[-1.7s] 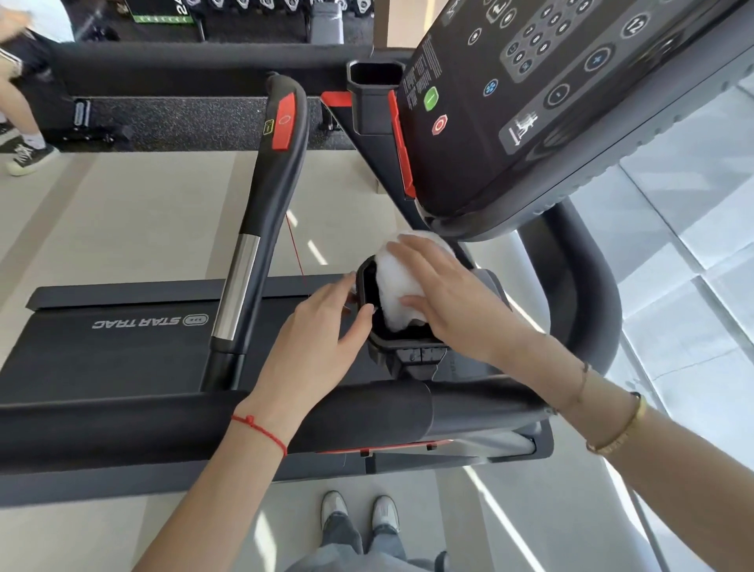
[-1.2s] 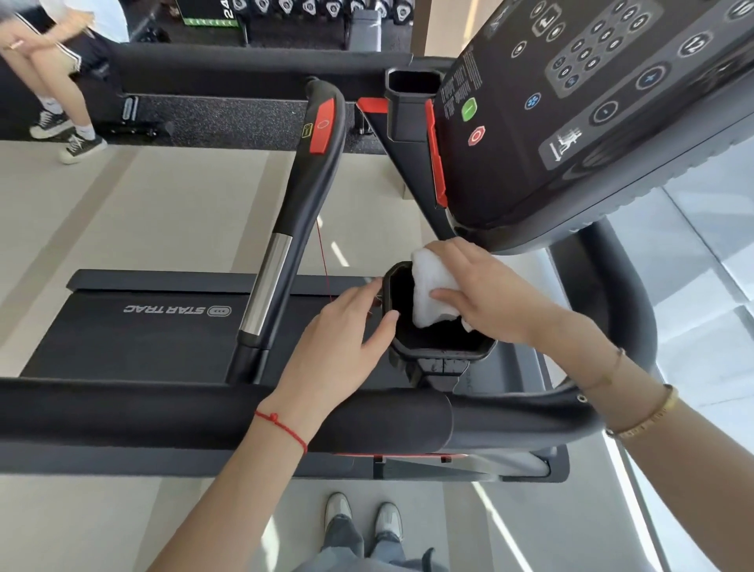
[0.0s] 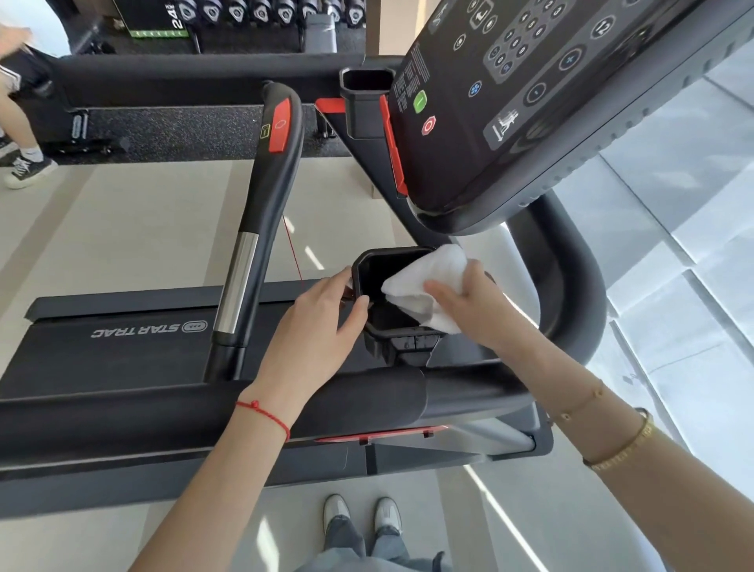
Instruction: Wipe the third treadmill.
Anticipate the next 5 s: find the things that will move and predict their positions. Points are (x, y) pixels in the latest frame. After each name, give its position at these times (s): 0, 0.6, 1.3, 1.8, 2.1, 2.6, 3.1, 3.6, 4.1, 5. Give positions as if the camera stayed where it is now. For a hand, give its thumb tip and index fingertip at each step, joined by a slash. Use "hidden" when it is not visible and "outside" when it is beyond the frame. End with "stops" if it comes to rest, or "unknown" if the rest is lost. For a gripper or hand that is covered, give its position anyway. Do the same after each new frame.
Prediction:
white cleaning cloth: (428, 287) (408, 341) (367, 348) (373, 350) (427, 358) (373, 271) (369, 273) (406, 270) (419, 273) (417, 275)
right hand: (428, 279)/(451, 282) (405, 344)/(399, 305) (373, 346)/(385, 322) (383, 349)/(384, 319) (434, 343)/(417, 316) (372, 277)/(363, 235) (365, 275)/(358, 238) (405, 276)/(414, 226) (422, 276)/(448, 255) (426, 276)/(438, 241)

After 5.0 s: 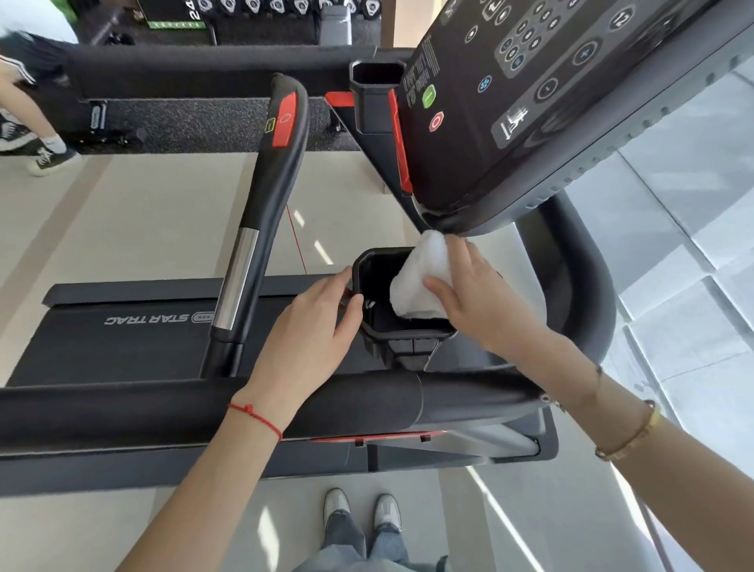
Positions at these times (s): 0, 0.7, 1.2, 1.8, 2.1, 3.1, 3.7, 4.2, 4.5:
white cleaning cloth: (419, 276) (407, 277) (423, 280) (457, 308) (424, 341) (419, 282) (385, 272) (415, 295) (427, 296)
right hand: (428, 277)/(442, 241) (410, 273)/(400, 230) (433, 288)/(449, 237) (466, 304)/(468, 293) (429, 352)/(412, 297) (433, 287)/(423, 230) (407, 273)/(378, 231) (440, 312)/(427, 265) (432, 307)/(423, 266)

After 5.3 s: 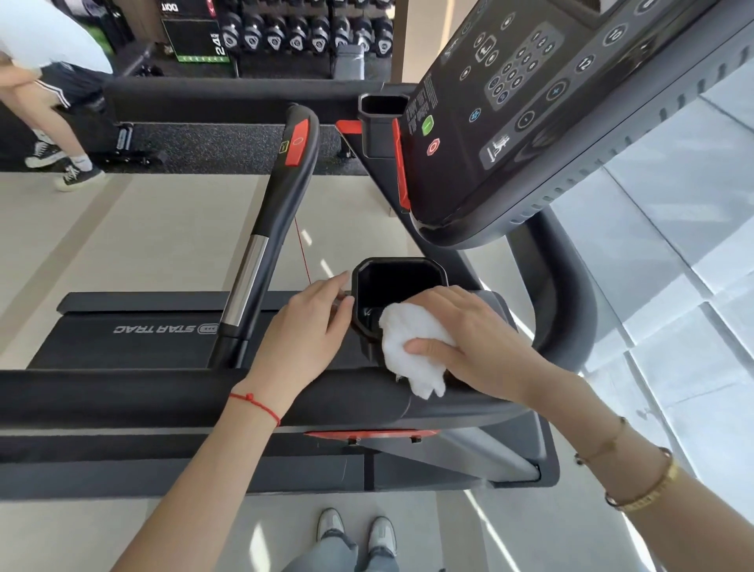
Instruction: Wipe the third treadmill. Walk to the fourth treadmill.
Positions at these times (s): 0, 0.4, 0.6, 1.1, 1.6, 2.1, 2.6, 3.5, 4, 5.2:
white cleaning cloth: (413, 342) (341, 365) (253, 389) outside outside outside outside outside outside outside
left hand: (350, 298)/(350, 267) (213, 348)/(212, 308) (115, 411)/(112, 369) outside outside outside outside outside outside outside
right hand: (404, 338)/(404, 308) (329, 364)/(327, 322) (247, 385)/(242, 340) outside outside outside outside outside outside outside

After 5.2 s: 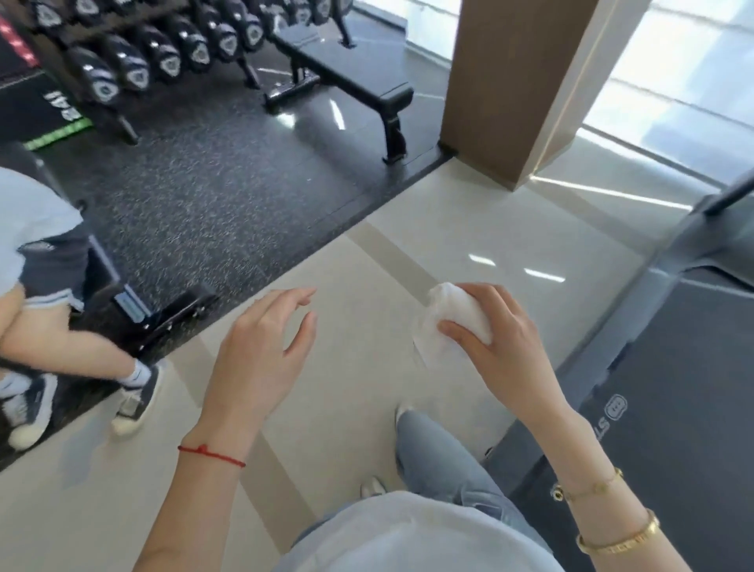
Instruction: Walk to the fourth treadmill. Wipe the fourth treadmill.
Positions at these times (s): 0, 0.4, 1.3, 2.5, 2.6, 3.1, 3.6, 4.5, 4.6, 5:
white cleaning cloth: (449, 322) (488, 194) (659, 58) outside outside outside outside outside outside outside
left hand: (308, 315)/(312, 294) (398, 163)/(403, 151) (612, 20)/(624, 15) outside outside outside outside outside outside outside
right hand: (445, 323)/(454, 294) (488, 190)/(499, 176) (658, 53)/(679, 49) outside outside outside outside outside outside outside

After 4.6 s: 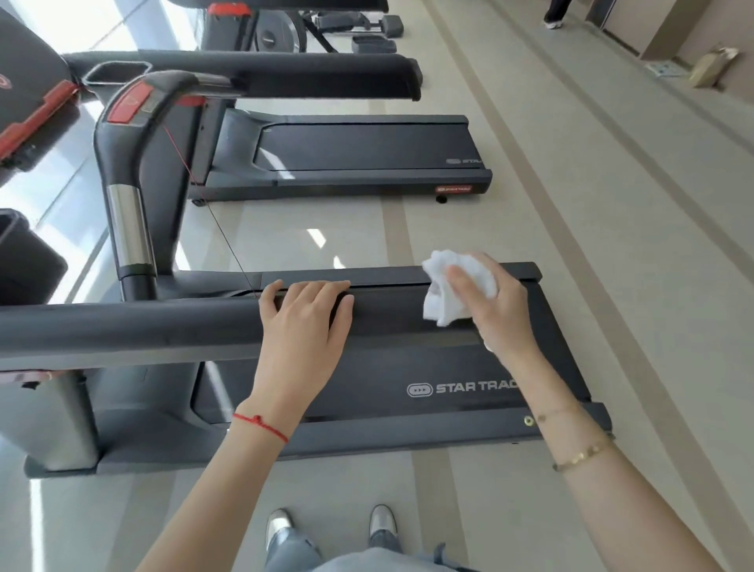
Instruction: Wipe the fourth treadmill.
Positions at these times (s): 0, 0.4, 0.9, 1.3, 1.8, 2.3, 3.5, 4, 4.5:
white cleaning cloth: (455, 285) (443, 299) (425, 314) (324, 321) (105, 331) outside outside (147, 319) (303, 315)
left hand: (342, 299)/(344, 290) (358, 301)/(360, 291) (355, 301)/(361, 289) (261, 308)/(271, 293) outside/(6, 290) outside outside (58, 305)/(81, 305) (250, 290)/(262, 295)
right hand: (447, 266)/(445, 268) (432, 286)/(437, 280) (410, 303)/(420, 284) (307, 316)/(320, 285) (84, 326)/(106, 292) outside outside (132, 303)/(173, 286) (292, 304)/(314, 283)

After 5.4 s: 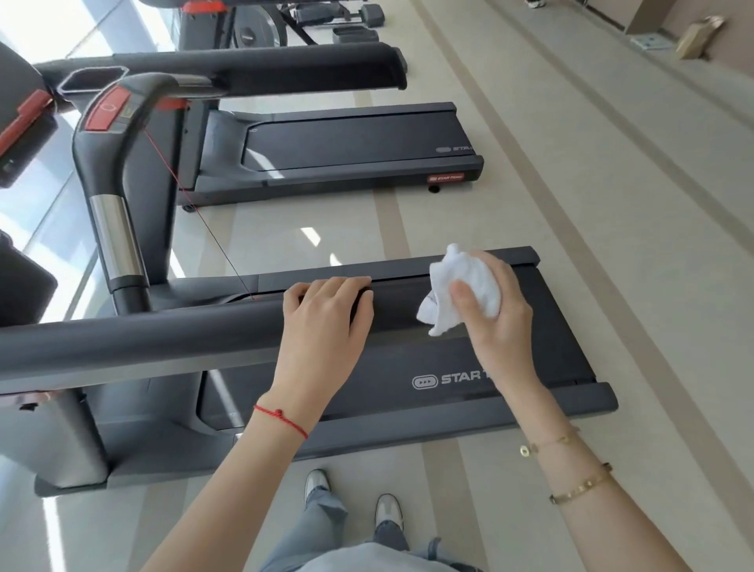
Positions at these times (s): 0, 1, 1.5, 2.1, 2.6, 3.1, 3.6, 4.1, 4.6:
white cleaning cloth: (458, 290) (402, 306) (218, 324) outside outside outside (33, 346) (167, 336) (308, 311)
left hand: (363, 293)/(367, 283) (328, 303)/(334, 290) (139, 322)/(148, 307) outside outside outside outside (83, 322)/(105, 314) (208, 311)/(222, 305)
right hand: (458, 280)/(463, 262) (390, 297)/(408, 277) (200, 313)/(234, 289) outside outside outside (8, 337)/(57, 308) (155, 332)/(188, 299) (297, 301)/(325, 282)

